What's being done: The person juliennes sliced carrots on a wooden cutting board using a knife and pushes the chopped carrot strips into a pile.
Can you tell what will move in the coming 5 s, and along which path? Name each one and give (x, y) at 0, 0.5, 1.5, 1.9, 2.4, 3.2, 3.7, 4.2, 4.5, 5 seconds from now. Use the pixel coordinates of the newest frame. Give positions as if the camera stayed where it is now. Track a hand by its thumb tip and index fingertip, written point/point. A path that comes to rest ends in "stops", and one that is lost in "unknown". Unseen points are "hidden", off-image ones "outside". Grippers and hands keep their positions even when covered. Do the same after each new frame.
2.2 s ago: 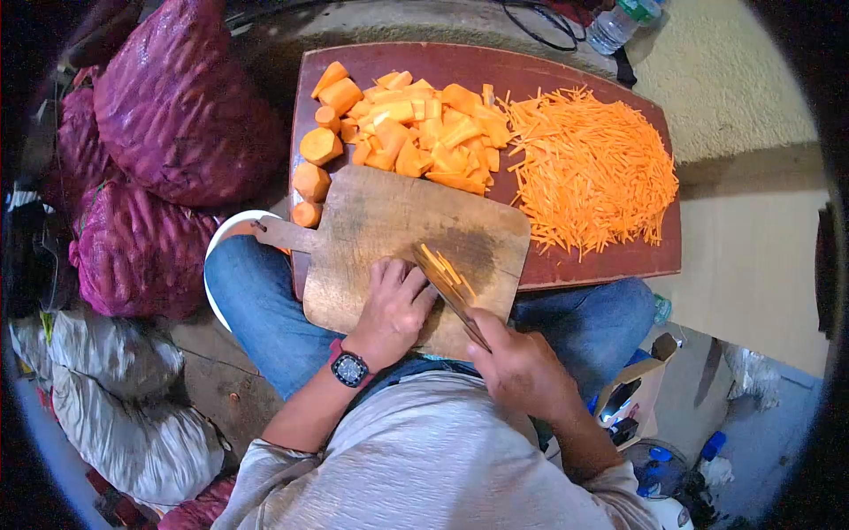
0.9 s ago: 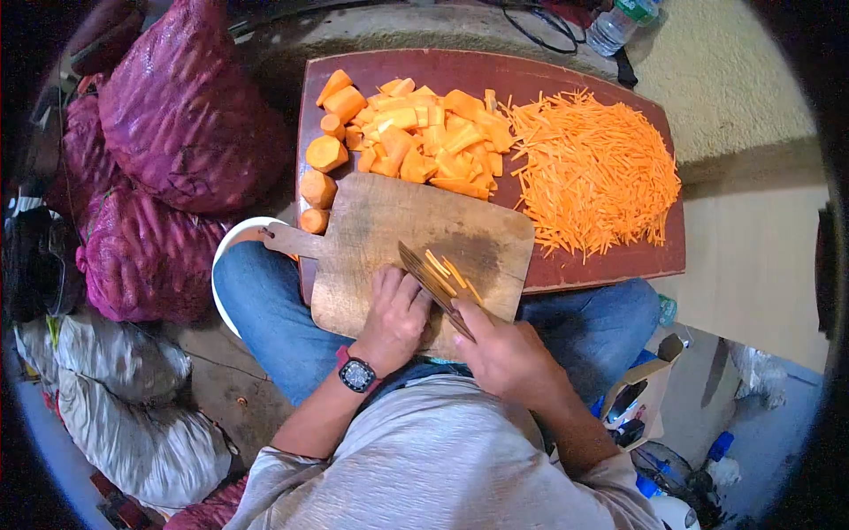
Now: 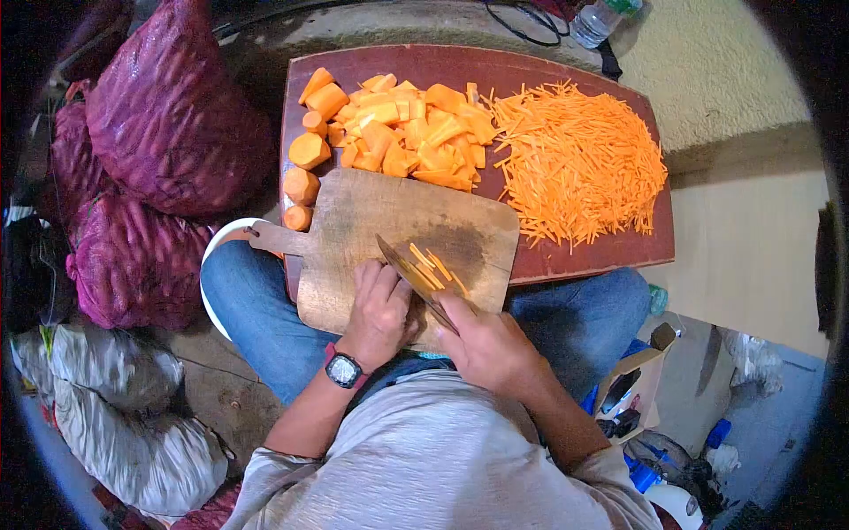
kitchen knife with dark blade: (417, 282) (423, 287) (581, 187) (555, 183) (564, 201) (525, 197) (518, 196) (513, 197) (504, 205) (500, 205)
left hand: (410, 313)/(414, 280) (407, 312)/(411, 283) (400, 267)/(399, 266) (503, 203)/(501, 192) (542, 129)/(546, 121) (444, 164)/(448, 145) (436, 157)/(442, 141) stops
right hand: (441, 332)/(441, 298) (443, 334)/(440, 298) (588, 228)/(589, 213) (552, 231)/(568, 199) (565, 238)/(573, 211) (534, 242)/(546, 204) (528, 243)/(539, 205) (525, 244)/(534, 206) (519, 253)/(526, 211) (514, 251)/(522, 210)

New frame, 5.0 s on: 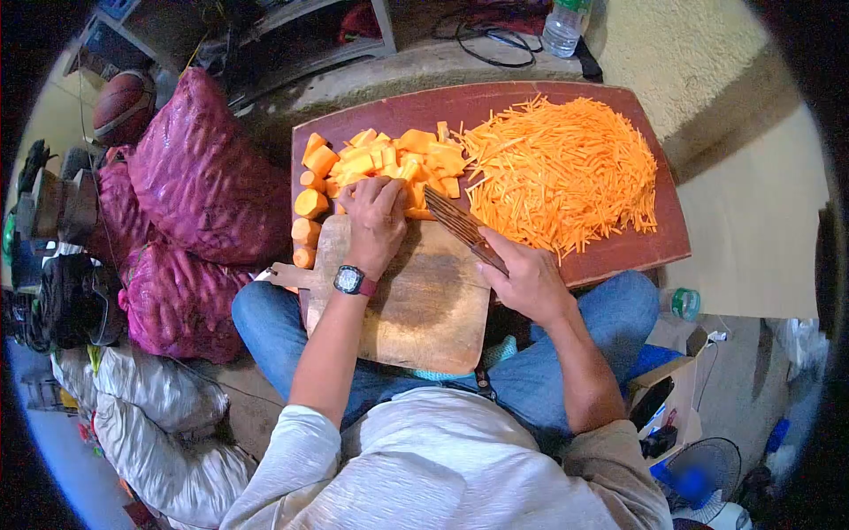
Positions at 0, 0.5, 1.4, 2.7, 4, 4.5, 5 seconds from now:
kitchen knife with dark blade: (463, 227) (462, 226) (444, 295) (415, 304) (401, 297) (409, 303) (400, 295)
left hand: (401, 193)/(402, 181) (398, 194)/(399, 182) (389, 299)/(396, 282) (401, 317)/(408, 296) (400, 317)/(403, 299) (400, 319)/(404, 301) (405, 324)/(405, 300)
right hand: (484, 268)/(485, 228) (480, 268)/(484, 230) (467, 328)/(463, 301) (434, 345)/(437, 317) (425, 339)/(424, 311) (424, 341)/(428, 321) (418, 333)/(423, 311)

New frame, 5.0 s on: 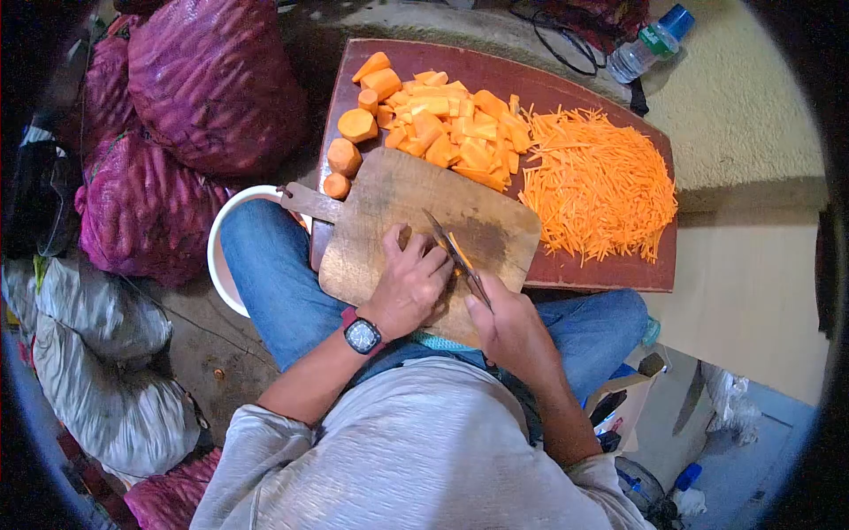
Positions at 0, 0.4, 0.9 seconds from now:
kitchen knife with dark blade: (458, 258) (471, 238) (540, 239)
left hand: (442, 289)/(450, 263) (438, 278)/(444, 261) (425, 239)/(424, 239)
right hand: (473, 304)/(477, 281) (486, 289)/(487, 264) (551, 274)/(548, 264)

